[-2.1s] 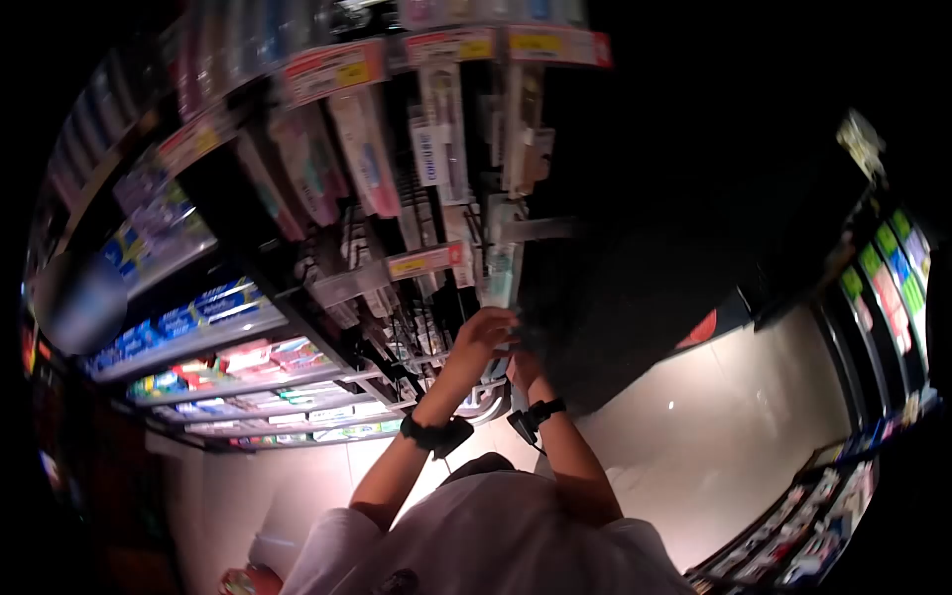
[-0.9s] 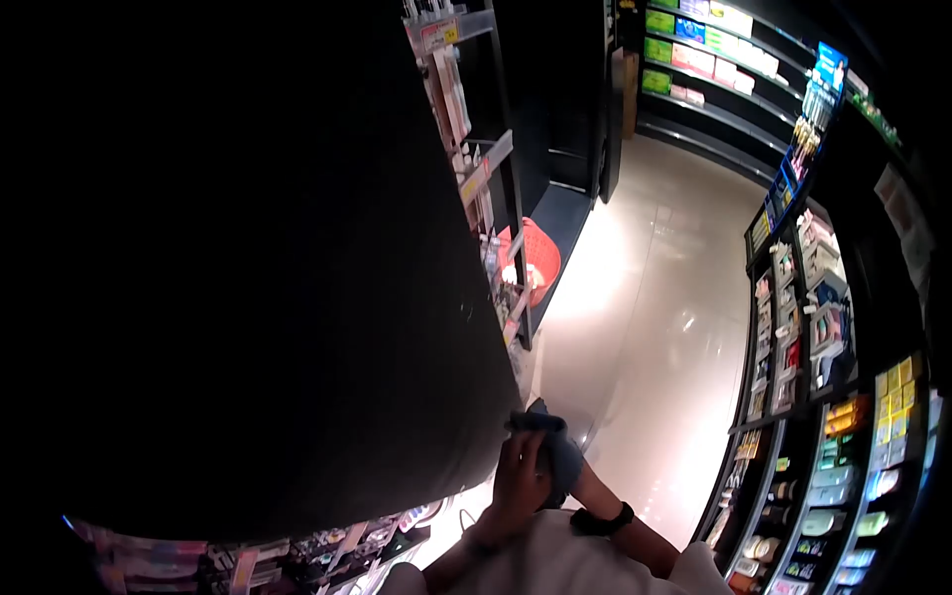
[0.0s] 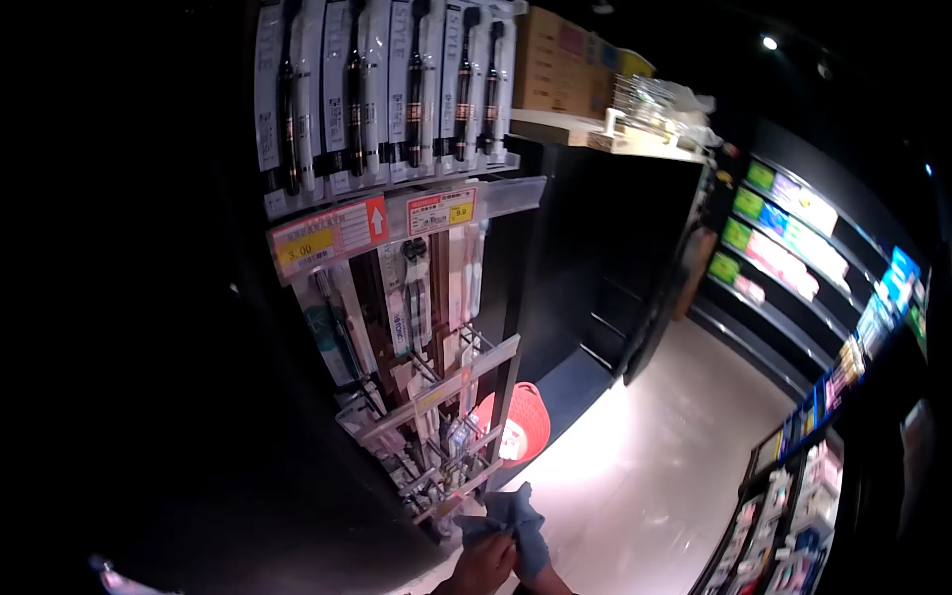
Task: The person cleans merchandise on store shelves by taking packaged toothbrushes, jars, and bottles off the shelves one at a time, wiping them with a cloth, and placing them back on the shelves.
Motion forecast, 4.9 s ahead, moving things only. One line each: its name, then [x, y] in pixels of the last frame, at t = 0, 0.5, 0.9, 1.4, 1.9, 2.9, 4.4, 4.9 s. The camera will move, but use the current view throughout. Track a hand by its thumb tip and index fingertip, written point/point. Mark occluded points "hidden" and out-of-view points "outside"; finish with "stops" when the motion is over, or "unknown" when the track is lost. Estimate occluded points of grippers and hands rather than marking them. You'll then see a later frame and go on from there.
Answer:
blue cleaning cloth: [512, 521] [564, 487] [517, 463] [534, 473] [547, 475] [538, 437] [509, 458] [513, 482]
twin pack of black-bristled toothbrushes: [408, 295] [408, 295] [408, 295] [408, 295] [421, 282] [509, 450] [479, 453] [469, 461]
left hand: [514, 549]/[508, 547] [569, 470]/[568, 479] [605, 456]/[600, 456] [427, 345]/[392, 325] [440, 310]/[434, 320] [503, 480]/[520, 462] [500, 500]/[474, 482] [491, 507]/[469, 488]
right hand: [514, 514]/[499, 500] [545, 501]/[536, 496] [554, 457]/[542, 453] [542, 455]/[526, 447] [551, 454]/[529, 443] [515, 449]/[510, 435] [497, 473]/[489, 461] [501, 503]/[489, 488]

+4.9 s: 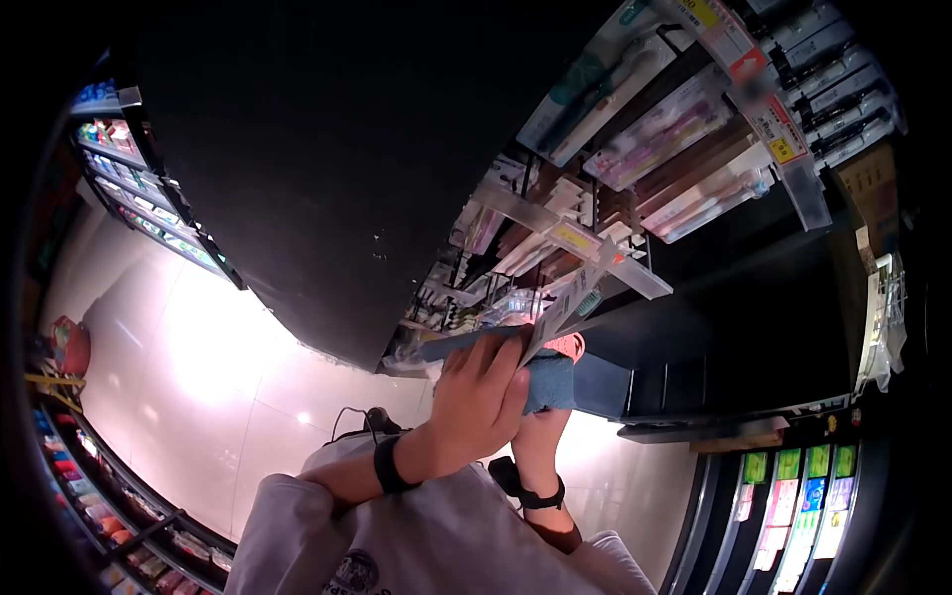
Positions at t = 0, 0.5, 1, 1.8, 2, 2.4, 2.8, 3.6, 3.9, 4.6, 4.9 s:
blue cleaning cloth: [546, 381] [559, 383] [541, 410] [538, 434] [540, 444] [528, 465] [526, 466] [611, 369] [598, 370] [600, 362] [525, 344]
twin pack of black-bristled toothbrushes: [562, 312] [563, 333] [547, 330] [565, 360] [564, 373] [568, 388] [562, 384] [591, 353] [575, 365] [567, 366] [565, 382]
left hand: [515, 373]/[521, 335] [525, 385]/[527, 338] [512, 353]/[531, 346] [536, 380]/[552, 384] [529, 389]/[554, 390] [513, 403]/[540, 398] [512, 402]/[544, 398] [552, 422]/[552, 386] [545, 411]/[545, 376] [541, 398]/[550, 385] [525, 380]/[545, 422]
right hand: [514, 383]/[522, 360] [535, 377]/[538, 370] [532, 391]/[537, 379] [532, 415]/[538, 377] [508, 430]/[535, 384] [489, 458]/[502, 415] [487, 460]/[498, 418] [635, 346]/[630, 329] [595, 356]/[596, 337] [595, 347]/[598, 325] [574, 354]/[587, 321]

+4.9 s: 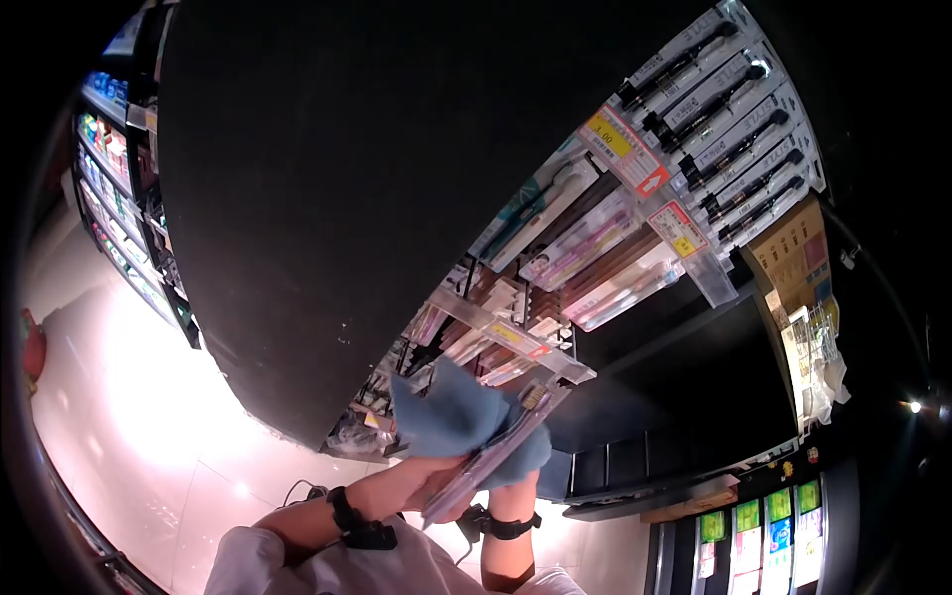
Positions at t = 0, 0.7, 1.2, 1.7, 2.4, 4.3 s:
blue cleaning cloth: [464, 419] [526, 439] [501, 442] [580, 416] [613, 369] [516, 478]
twin pack of black-bristled toothbrushes: [498, 449] [520, 384] [505, 392] [585, 389] [607, 332] hidden
left hand: [464, 449]/[483, 485] [476, 443]/[483, 411] [484, 440]/[484, 404] [550, 425]/[565, 378] [661, 248]/[686, 212] [412, 474]/[404, 487]
right hand: [506, 427]/[516, 400] [463, 460]/[469, 440] [475, 432]/[489, 407] [584, 411]/[583, 395] [601, 353]/[598, 347] [529, 488]/[534, 476]

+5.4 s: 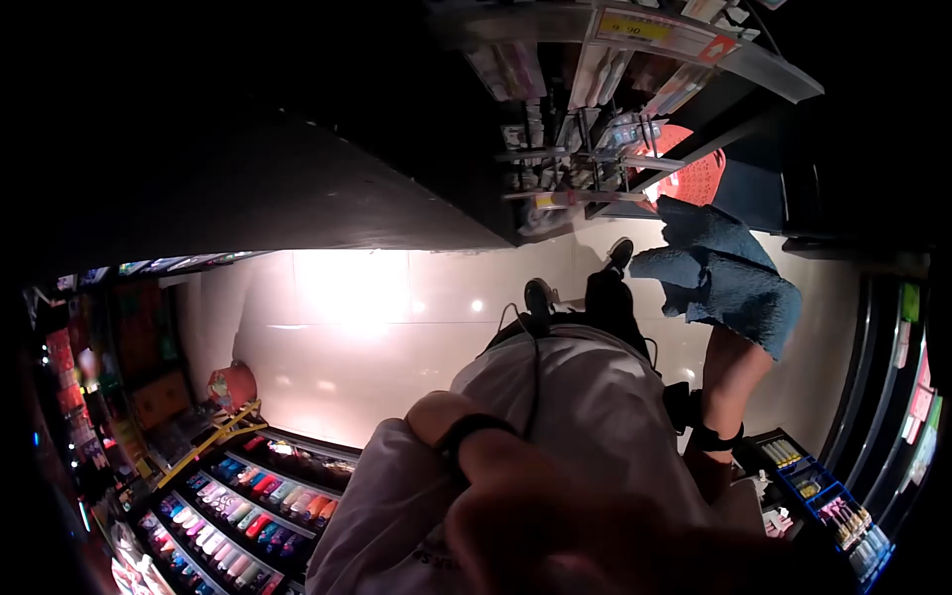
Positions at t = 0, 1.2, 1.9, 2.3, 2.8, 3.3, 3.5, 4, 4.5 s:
blue cleaning cloth: [723, 277] [794, 398] [768, 345] [774, 358] [825, 357] [806, 349] [841, 377] [751, 390] [790, 386]
pale pink toothbrush pack: hidden [663, 149] [774, 312] [777, 277] [767, 355] [771, 354] [800, 294] [784, 274] [801, 288]
right hand: [769, 310]/[758, 278] [774, 397]/[796, 353] [769, 319]/[767, 313] [770, 350]/[757, 355] [817, 356]/[817, 325] [785, 350]/[802, 334] [814, 380]/[830, 359] [725, 396]/[737, 378] [757, 419]/[785, 352]

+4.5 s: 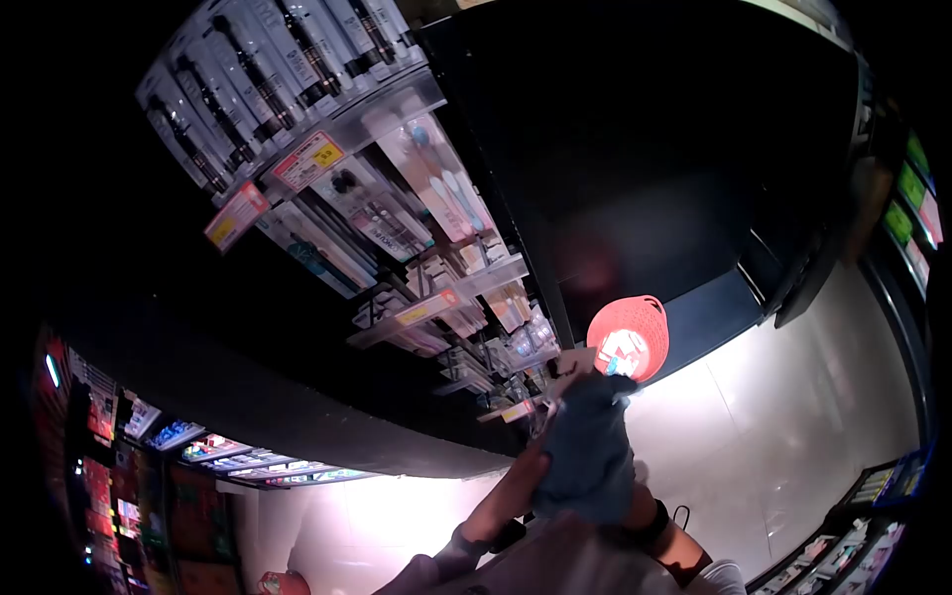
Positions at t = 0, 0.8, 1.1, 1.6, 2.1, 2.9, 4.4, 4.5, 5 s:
blue cleaning cloth: [589, 446] [581, 452] [608, 424] [587, 413] [554, 449] [521, 462] [565, 454] [566, 444] [545, 416]
pale pink toothbrush pack: [562, 381] [562, 396] [582, 396] [554, 404] [503, 438] [435, 420] [557, 384] [536, 392] [524, 386]
left hand: [545, 453]/[567, 419] [558, 455]/[527, 401] [569, 452]/[548, 419] [551, 461]/[552, 446] [480, 415]/[494, 404] [384, 397]/[418, 383] [524, 445]/[514, 415] [530, 454]/[521, 415] [531, 431]/[520, 397]
right hand: [559, 479]/[560, 426] [550, 448]/[550, 425] [595, 392]/[586, 388] [558, 399]/[564, 389] [526, 448]/[523, 435] [496, 456]/[493, 445] [539, 431]/[541, 431] [532, 434]/[534, 438] [518, 413]/[532, 393]

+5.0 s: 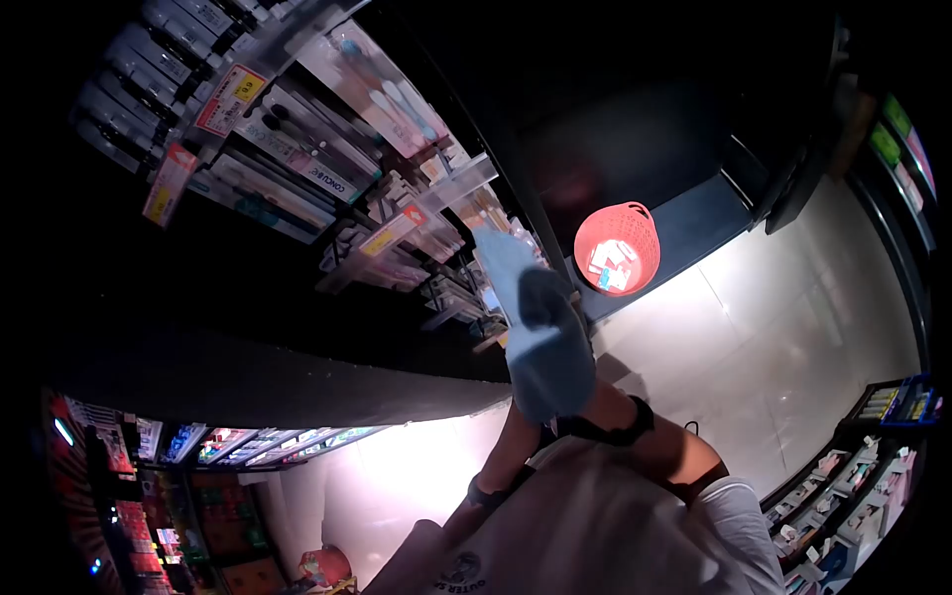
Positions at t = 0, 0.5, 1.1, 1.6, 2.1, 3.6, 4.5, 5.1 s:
blue cleaning cloth: [541, 330] [531, 347] [518, 312] [456, 279] [450, 256] [668, 379] [659, 388] [650, 360]
pale pink toothbrush pack: [512, 300] [496, 296] [481, 305] [431, 284] [426, 259] hidden hidden hidden
wide multipack of colorful toothbrushes: hidden hidden hidden hidden hidden [515, 265] [511, 266] [551, 325]
left hand: [528, 351]/[510, 314] [524, 362]/[506, 325] [402, 262]/[398, 240] [381, 249]/[382, 235] [397, 255]/[396, 243] [533, 280]/[526, 279] [519, 276]/[506, 268] [537, 323]/[539, 319]
right hand: [510, 331]/[522, 306] [506, 354]/[504, 338] [504, 313]/[498, 286] [427, 275]/[426, 270] [424, 256]/[430, 250] [657, 386]/[661, 371] [645, 394]/[646, 382] [634, 371]/[627, 358]

